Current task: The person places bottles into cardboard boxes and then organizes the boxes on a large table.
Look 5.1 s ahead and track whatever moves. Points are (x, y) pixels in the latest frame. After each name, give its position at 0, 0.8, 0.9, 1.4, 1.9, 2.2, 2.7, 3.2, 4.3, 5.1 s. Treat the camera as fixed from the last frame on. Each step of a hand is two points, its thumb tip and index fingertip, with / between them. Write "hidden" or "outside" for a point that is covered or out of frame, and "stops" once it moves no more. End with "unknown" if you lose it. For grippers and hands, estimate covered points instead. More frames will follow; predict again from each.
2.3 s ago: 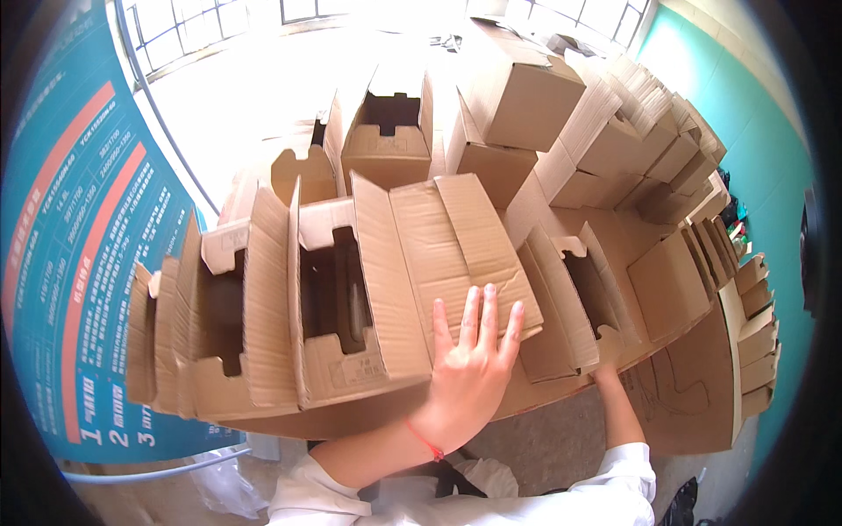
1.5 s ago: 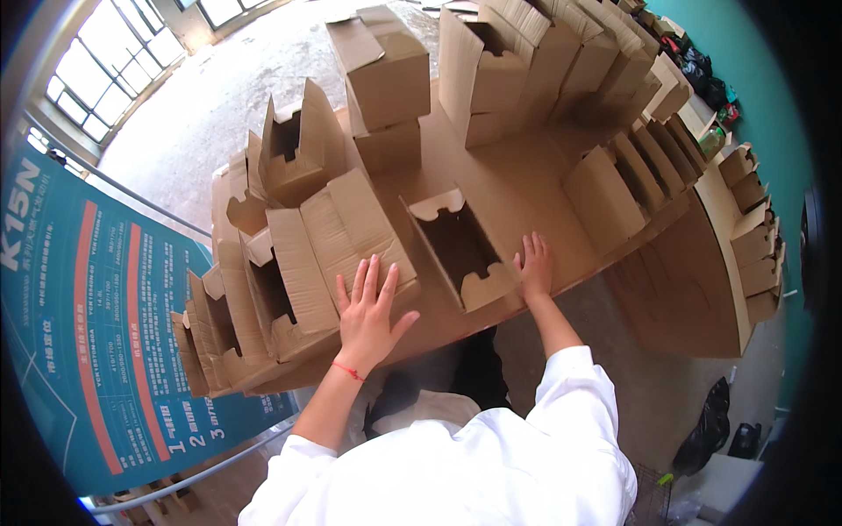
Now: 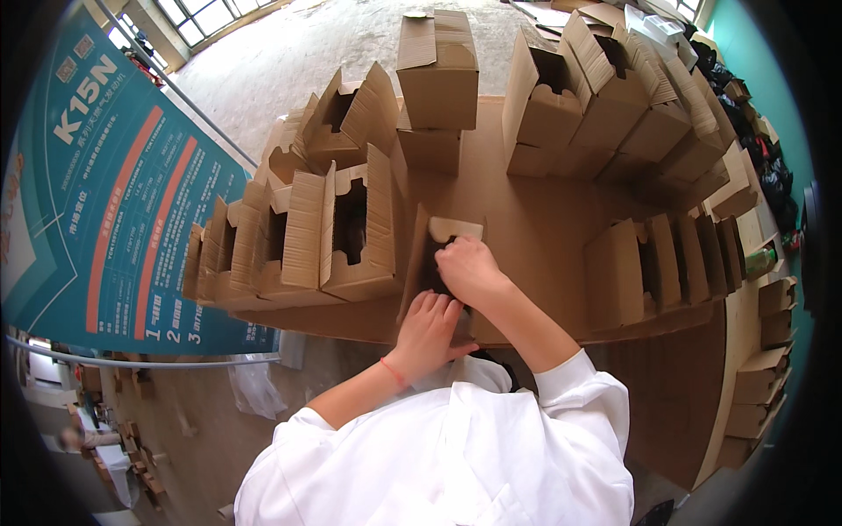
small brown cardboard box: (445, 263) (441, 253) (430, 249) (447, 249) (448, 253) (434, 263) (447, 243) (449, 243) (466, 253) (458, 253)
left hand: (469, 338)/(461, 306) (463, 325)/(457, 285) (457, 323)/(458, 287) (442, 358)/(458, 332) (419, 327)/(446, 271) (424, 317)/(443, 287) (464, 317)/(462, 302) (449, 314)/(454, 278) (430, 313)/(437, 288) (436, 309)/(443, 284)
right hand: (445, 263)/(444, 259) (447, 225)/(443, 211) (424, 249)/(416, 239) (400, 374)/(397, 358) (633, 279)/(631, 283) (648, 294)/(634, 306) (615, 280)/(618, 286) (621, 273)/(627, 273) (474, 289)/(480, 284) (448, 299)/(470, 265)

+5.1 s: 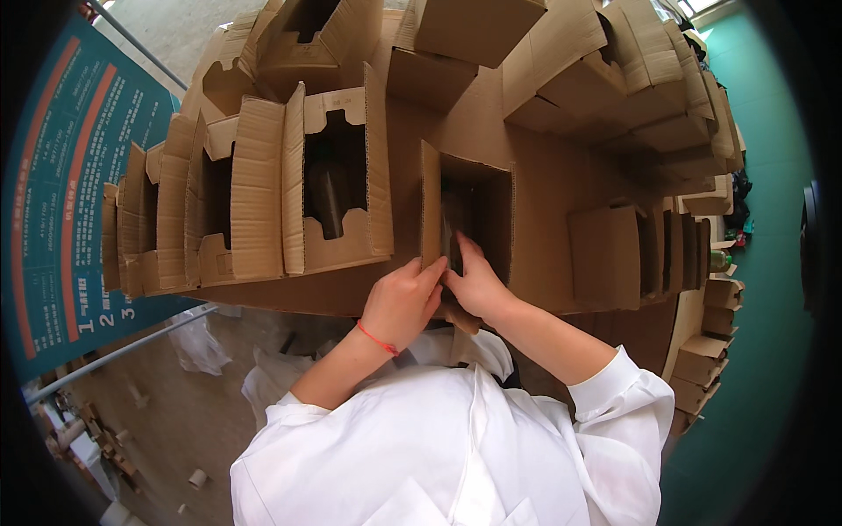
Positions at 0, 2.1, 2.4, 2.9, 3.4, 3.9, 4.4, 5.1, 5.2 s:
small brown cardboard box: (467, 224) (418, 197) (431, 198) (429, 198) (430, 208) (421, 210) stops
small brown cardboard box: (612, 256) (612, 256) (612, 256) (511, 216) (503, 207) (489, 212) (488, 215) (496, 217) (496, 218)
left hand: (434, 290)/(443, 260) (453, 269)/(446, 204) (455, 263)/(458, 206) (473, 256)/(453, 204) (450, 223)/(445, 187) (494, 288)/(478, 257) (483, 289)/(468, 280) (484, 298)/(469, 291) (485, 299)/(470, 292)
right hand: (437, 269)/(460, 227) (463, 211)/(464, 190) (622, 252)/(657, 244) (499, 230)/(497, 231) (498, 260)/(481, 243) (500, 158)/(487, 136) (511, 164)/(506, 146) (634, 245)/(627, 240) (627, 245)/(622, 242)

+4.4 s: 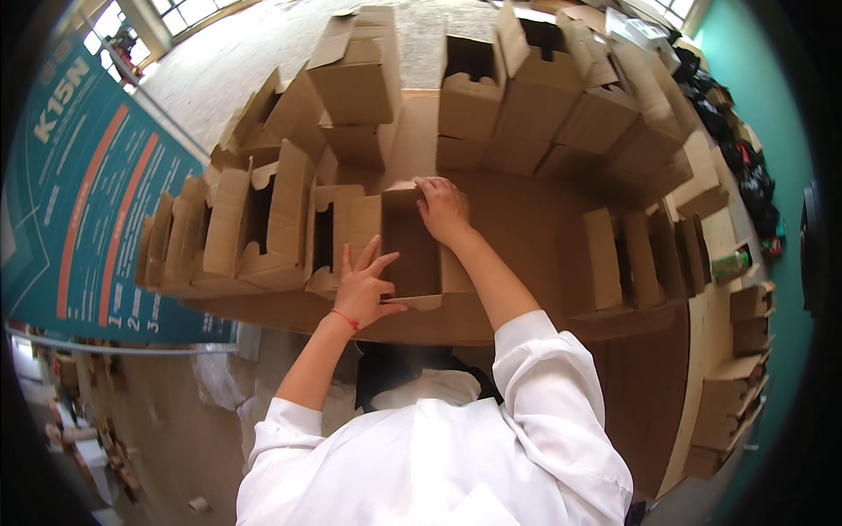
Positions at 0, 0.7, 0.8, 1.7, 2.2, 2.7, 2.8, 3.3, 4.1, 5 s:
clear bottle with green cap and label: hidden hidden hidden (604, 246) (603, 254) (443, 236) (393, 241) (402, 250) stops
left hand: (403, 310)/(389, 302) (402, 317)/(388, 311) (403, 318)/(389, 312) (405, 313)/(391, 307) (404, 314)/(390, 308) (403, 314)/(391, 301) (406, 312)/(401, 273) (398, 328)/(409, 263) (414, 281)/(404, 223) (409, 289)/(382, 255)
right hand: (427, 199)/(422, 185) (601, 263)/(598, 262) (599, 267)/(599, 267) (597, 265)/(614, 244) (603, 261)/(615, 232) (497, 269)/(512, 211) (430, 274)/(429, 224) (425, 289)/(423, 285) (420, 208)/(420, 194) (423, 231)/(442, 200)

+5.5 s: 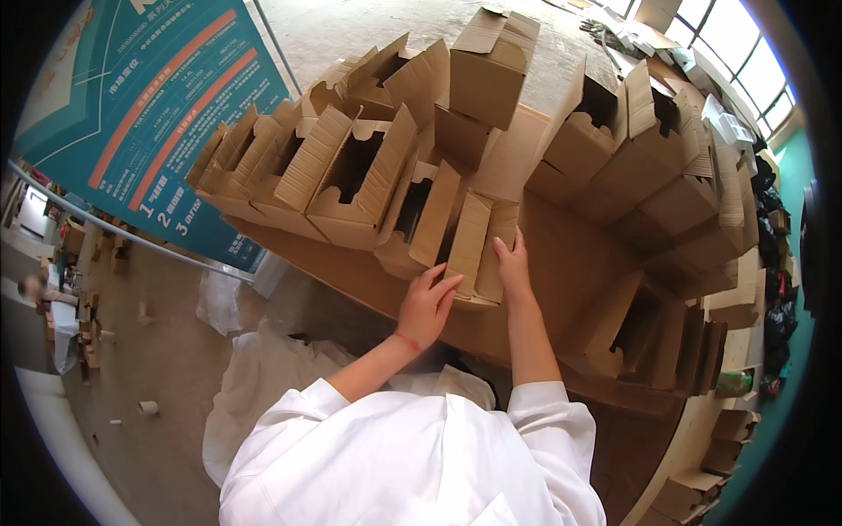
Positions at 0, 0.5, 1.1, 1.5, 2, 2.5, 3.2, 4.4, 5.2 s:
small brown cardboard box: (482, 250) (479, 244) (469, 238) (473, 244) stops
small brown cardboard box: (616, 329) (616, 329) (576, 285) (546, 273) (560, 294) (551, 290) (559, 281) stops
small brown cardboard box: (668, 345) (668, 345) (668, 345) (668, 345) (668, 345) (668, 345) (668, 345) (632, 366) (636, 370)
left hand: (454, 295)/(457, 276) (496, 291)/(504, 253) (498, 291)/(504, 261) (505, 265)/(497, 251) (516, 291)/(515, 237) (506, 288)/(512, 240) stops
right hand: (494, 239)/(510, 221) (507, 258)/(497, 243) (558, 300)/(562, 308) (488, 311)/(503, 305) (544, 288)/(548, 257) (551, 260)/(557, 230) (660, 349)/(663, 343) (628, 335)/(627, 328) (634, 357)/(642, 340)

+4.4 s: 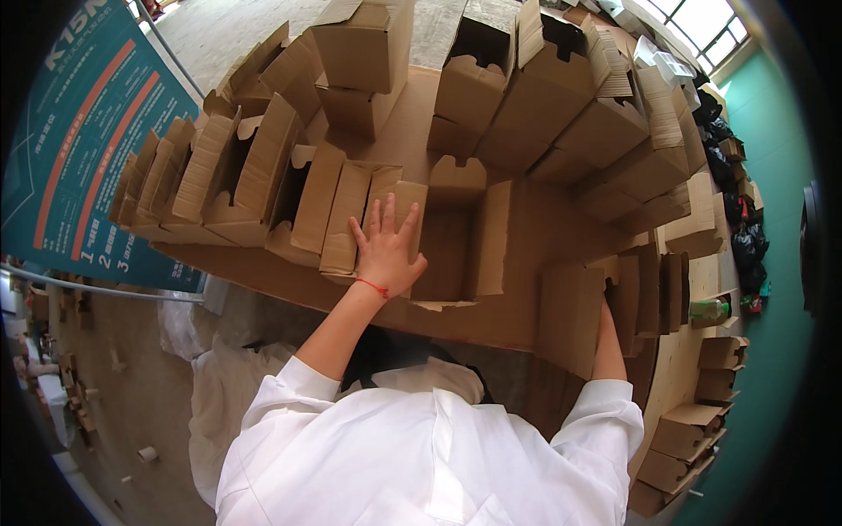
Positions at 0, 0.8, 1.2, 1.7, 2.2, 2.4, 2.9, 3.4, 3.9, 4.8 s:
small brown cardboard box: (451, 237) (450, 234) (453, 236) (446, 240) (454, 238) (454, 237) (450, 235) (463, 236) (453, 230) (479, 237)
small brown cardboard box: (581, 313) (588, 315) (579, 302) (597, 288) stops
clear bottle with green cap and label: hidden hidden (617, 299) (529, 225) (443, 245) (440, 245) (440, 245) hidden hidden hidden
left hand: (419, 257)/(414, 205) (419, 256)/(413, 204) (422, 256)/(416, 203) (416, 255)/(409, 204) (421, 244)/(413, 201) (424, 247)/(412, 203) (427, 255)/(403, 201) (467, 296)/(465, 245) (452, 288)/(449, 246) (470, 318)/(444, 246)
right hand: (572, 279)/(572, 272) (586, 301)/(592, 282) (639, 297)/(654, 268) (563, 249)/(581, 195) (459, 284)/(459, 273) (523, 268)/(530, 261) (477, 188)/(483, 159) (498, 184)/(502, 169) (453, 239)/(472, 199) (499, 249)/(486, 239)

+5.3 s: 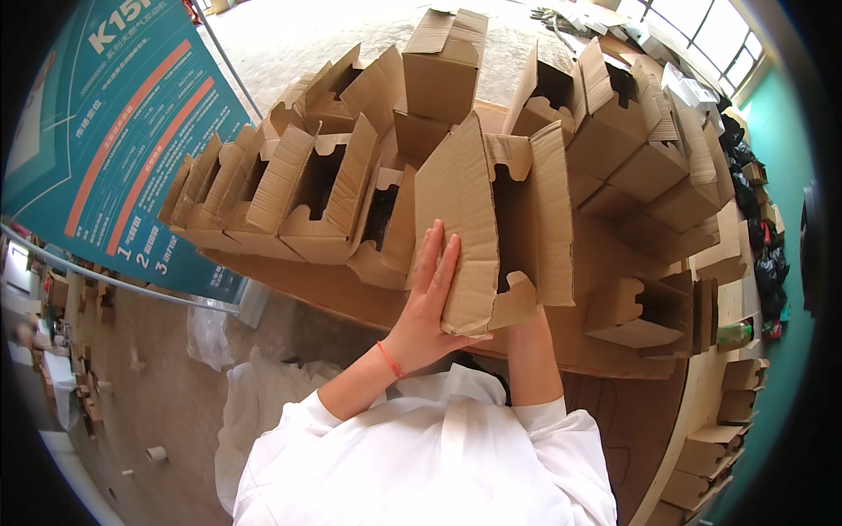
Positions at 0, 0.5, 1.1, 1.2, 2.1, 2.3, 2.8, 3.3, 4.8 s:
small brown cardboard box: (497, 230) (550, 260) (504, 264) (511, 263) (553, 256) hidden hidden hidden hidden
small brown cardboard box: (634, 313) (634, 313) (634, 313) (634, 313) (569, 287) (563, 289) (535, 295) (542, 295) (541, 288)
left hand: (492, 336)/(461, 236) (526, 339)/(518, 263) (518, 330)/(536, 299) (517, 327)/(529, 301) (566, 309)/(567, 288) (548, 319)/(541, 283) (563, 355)/(545, 328) (537, 364)/(526, 353) (544, 362)/(529, 347)
right hand: (522, 260)/(515, 250) (557, 276)/(552, 265) (521, 277)/(532, 264) (532, 279)/(545, 264) (573, 342)/(575, 336) (589, 331)/(589, 319) (557, 261)/(552, 236) (585, 252)/(580, 244) (680, 308)/(687, 298)

